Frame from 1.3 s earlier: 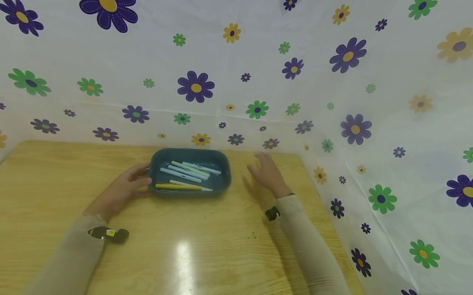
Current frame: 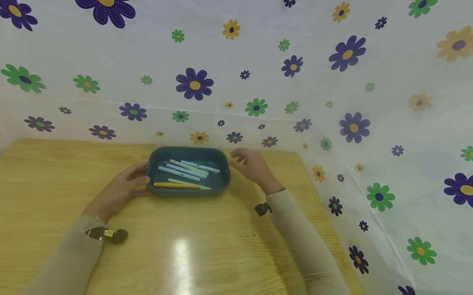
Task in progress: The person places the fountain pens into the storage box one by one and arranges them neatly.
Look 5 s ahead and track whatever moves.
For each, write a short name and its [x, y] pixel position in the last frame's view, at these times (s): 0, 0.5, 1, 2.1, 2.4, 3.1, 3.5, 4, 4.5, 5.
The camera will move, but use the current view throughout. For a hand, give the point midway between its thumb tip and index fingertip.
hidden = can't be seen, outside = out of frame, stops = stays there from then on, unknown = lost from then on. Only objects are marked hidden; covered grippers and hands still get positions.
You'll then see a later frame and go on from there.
light blue fountain pen: [179, 173] [179, 173] [179, 173] [179, 173] [179, 173] [179, 173] [179, 173] [178, 169] [177, 164] [178, 159]
right hand: [232, 159] [222, 164] [212, 170] [201, 178] [200, 178] [200, 179] [200, 173] [199, 168] [199, 165] [201, 161]

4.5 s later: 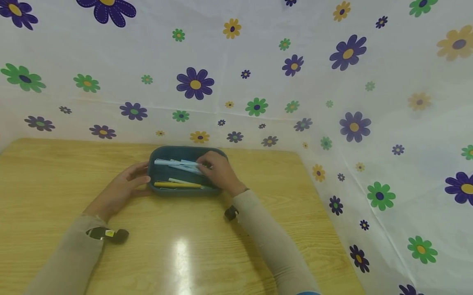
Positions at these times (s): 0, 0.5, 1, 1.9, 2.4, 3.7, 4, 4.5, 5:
light blue fountain pen: [177, 164] [178, 159] [190, 155] [219, 153] [234, 149] [241, 168] stops
right hand: [200, 164] [202, 161] [213, 157] [238, 158] [249, 158] [250, 180] [248, 182] [247, 184] [245, 184]

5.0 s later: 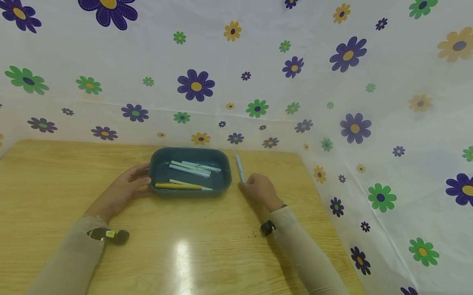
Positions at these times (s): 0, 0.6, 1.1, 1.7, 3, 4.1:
right hand: [245, 185] [253, 166] [248, 161] [244, 162] [223, 165] [206, 170]

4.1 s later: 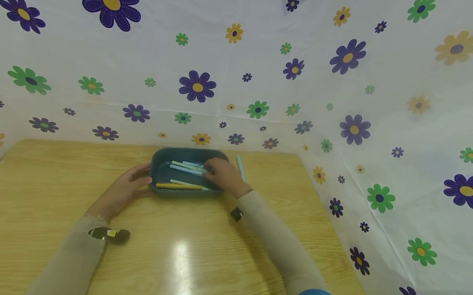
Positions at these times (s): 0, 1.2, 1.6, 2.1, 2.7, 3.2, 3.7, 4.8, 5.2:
light blue fountain pen: [190, 170] [190, 171] [189, 170] [188, 168] [188, 165] [188, 164] [188, 160] [204, 157] [218, 153]
right hand: [207, 170] [208, 174] [207, 173] [206, 170] [206, 169] [206, 168] [206, 165] [222, 163] [233, 160]

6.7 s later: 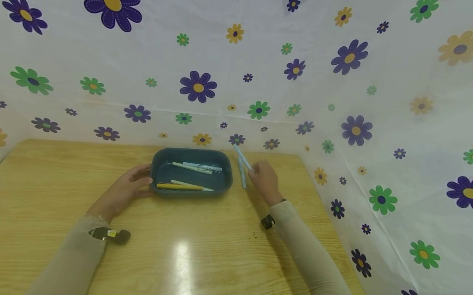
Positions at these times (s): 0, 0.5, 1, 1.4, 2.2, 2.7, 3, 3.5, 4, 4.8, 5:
light blue fountain pen: [244, 160] [248, 165] [246, 170] stops
right hand: [252, 169] [253, 174] [253, 182] [251, 183] [250, 181] [254, 176] [256, 170] [251, 165] [248, 164] [240, 162] [237, 162]

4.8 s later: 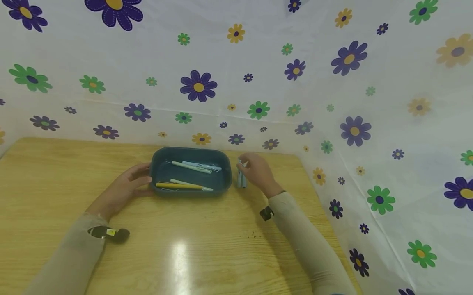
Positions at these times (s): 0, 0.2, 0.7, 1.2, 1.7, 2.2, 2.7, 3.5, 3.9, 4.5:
right hand: [240, 161] [237, 162] [228, 162] [218, 162] [210, 164] [205, 169] [203, 173] [204, 170] [205, 167] [206, 165]

